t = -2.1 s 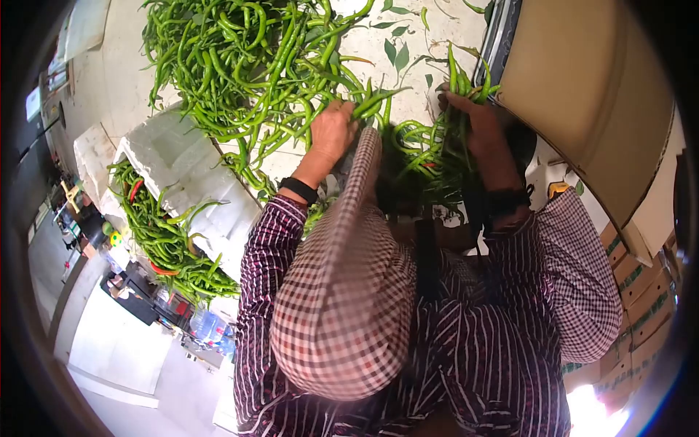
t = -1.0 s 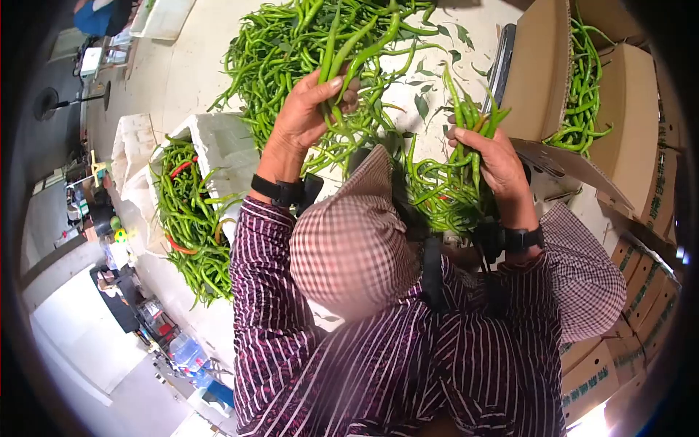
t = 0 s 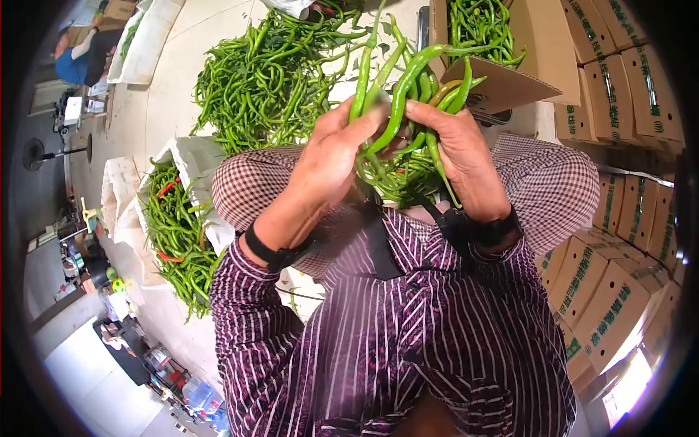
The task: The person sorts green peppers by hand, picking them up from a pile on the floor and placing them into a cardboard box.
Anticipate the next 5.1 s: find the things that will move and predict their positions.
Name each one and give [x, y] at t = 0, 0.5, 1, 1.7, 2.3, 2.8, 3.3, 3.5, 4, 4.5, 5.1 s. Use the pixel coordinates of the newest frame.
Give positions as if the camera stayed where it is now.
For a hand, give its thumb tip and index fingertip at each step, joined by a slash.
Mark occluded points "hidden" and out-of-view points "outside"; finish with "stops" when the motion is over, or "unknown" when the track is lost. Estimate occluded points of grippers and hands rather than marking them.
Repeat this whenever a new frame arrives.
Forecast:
bunch of green peppers: [437, 98] [426, 104] [441, 115] [425, 124] [420, 120] [420, 118] [416, 120] [417, 125] [409, 109] [407, 115] [435, 123]
handful of long green peppers: [382, 93] [395, 100] hidden hidden hidden hidden hidden hidden hidden hidden hidden
left hand: [379, 113]/[391, 102] [403, 130]/[400, 117] outside [409, 117]/[410, 104] [390, 106]/[398, 96] [419, 112]/[414, 103] [425, 125]/[421, 107] [421, 125]/[419, 104] [427, 132]/[412, 105] [416, 118]/[407, 96] [422, 145]/[420, 116]
right hand: [410, 105]/[403, 84] [416, 118]/[409, 100] [433, 121]/[417, 105] [436, 117]/[424, 114] [440, 116]/[423, 101] [420, 128]/[406, 115] [440, 111]/[420, 110] [441, 121]/[423, 114] [425, 132]/[423, 118] [440, 128]/[420, 107] [431, 114]/[416, 105]

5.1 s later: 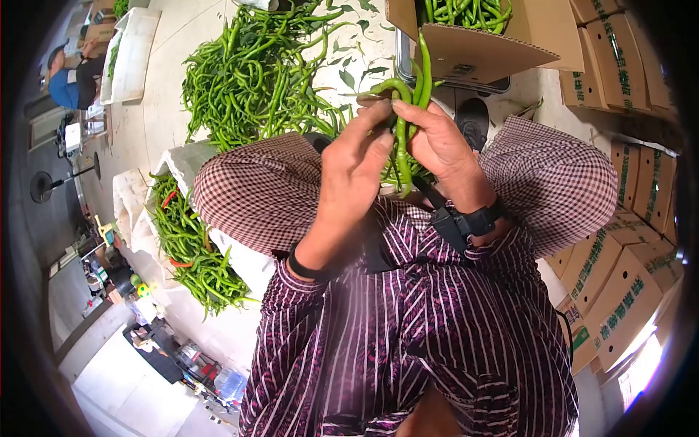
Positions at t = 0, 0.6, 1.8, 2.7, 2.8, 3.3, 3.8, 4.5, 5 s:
bunch of green peppers: [406, 109] [401, 131] [431, 139] [433, 137] [464, 138] outside hidden hidden hidden
left hand: [389, 140]/[385, 106] [347, 148]/[344, 126] [362, 158]/[360, 138] [364, 138]/[362, 123] [341, 138]/[344, 130] [185, 116]/[194, 108] [325, 105]/[326, 104] [277, 103]/[263, 91] [288, 93]/[286, 88]
right hand: [398, 100]/[383, 91] [407, 108]/[380, 91] [447, 117]/[407, 84] [424, 127]/[408, 104] [445, 119]/[428, 86] outside [403, 61]/[399, 62] [330, 119]/[332, 116] [331, 80]/[341, 79]

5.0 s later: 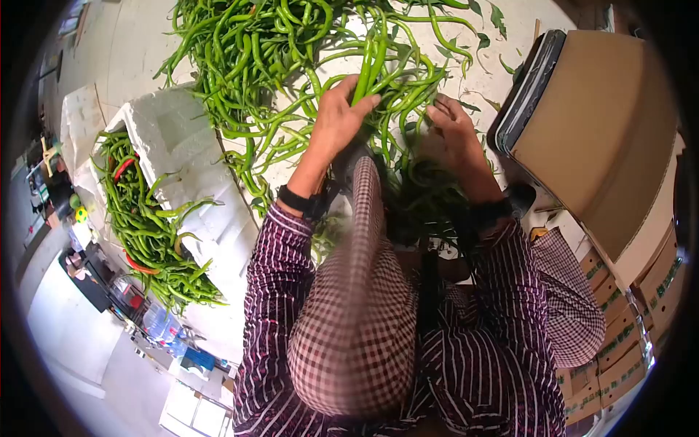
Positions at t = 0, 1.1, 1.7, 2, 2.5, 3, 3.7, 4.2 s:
large bunch of green peppers: [369, 74] [493, 111] [515, 126] [505, 118] [518, 127] [491, 138] [479, 139] [496, 138]
left hand: [375, 96]/[367, 80] [459, 119]/[463, 110] [421, 31]/[426, 24] [471, 130]/[486, 113] [475, 66]/[478, 60] [431, 123]/[424, 110] [457, 156]/[453, 159] [451, 145]/[445, 146]
right hand: [435, 106]/[434, 99] [475, 121]/[469, 117] [497, 131]/[496, 125] [493, 122]/[490, 113] [503, 130]/[503, 123] [473, 142]/[473, 130] [466, 143]/[466, 132] [480, 140]/[483, 129]

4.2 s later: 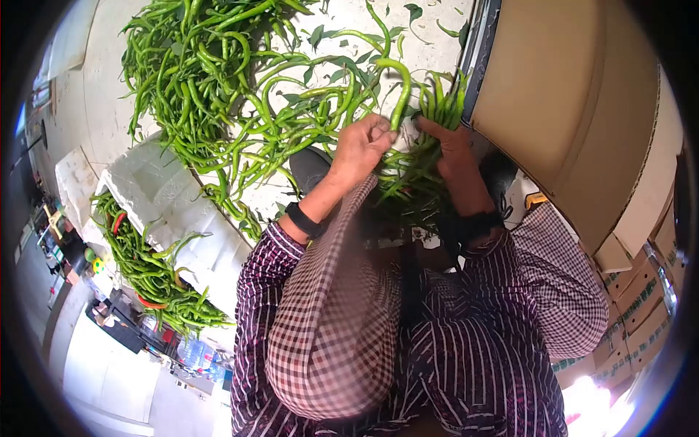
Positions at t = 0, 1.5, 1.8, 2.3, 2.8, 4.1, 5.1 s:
large bunch of green peppers: [441, 115] [438, 117] [434, 115] [441, 112] [470, 99] stops
small handful of green peppers: hidden hidden hidden hidden hidden [310, 67] [341, 85]
left hand: [391, 135]/[385, 138] [308, 100]/[302, 85] [332, 87]/[326, 82] [366, 52]/[350, 53] [375, 80]/[380, 80] [324, 75]/[330, 70] [343, 107]/[339, 95]
right hand: [422, 122]/[426, 108] [429, 123]/[426, 114] [425, 122]/[423, 115] [428, 121]/[427, 110] [454, 108]/[457, 91] [449, 109]/[451, 94] [451, 109]/[454, 97]

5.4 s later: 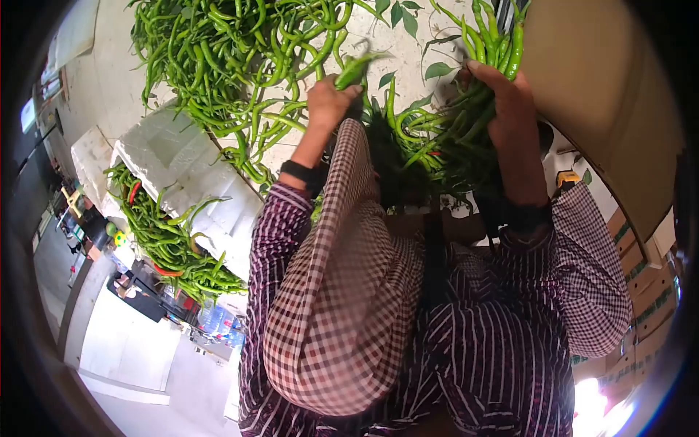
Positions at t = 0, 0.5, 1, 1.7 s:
large bunch of green peppers: [491, 60] [504, 66] [555, 169] [558, 347]
small handful of green peppers: [352, 72] [357, 48] [297, 23] hidden
left hand: [357, 88]/[343, 82] [367, 52]/[377, 37] [304, 68]/outside unknown
right hand: [476, 65]/[476, 54] [492, 74]/[489, 56] [547, 179]/[533, 130] [540, 364]/[554, 328]

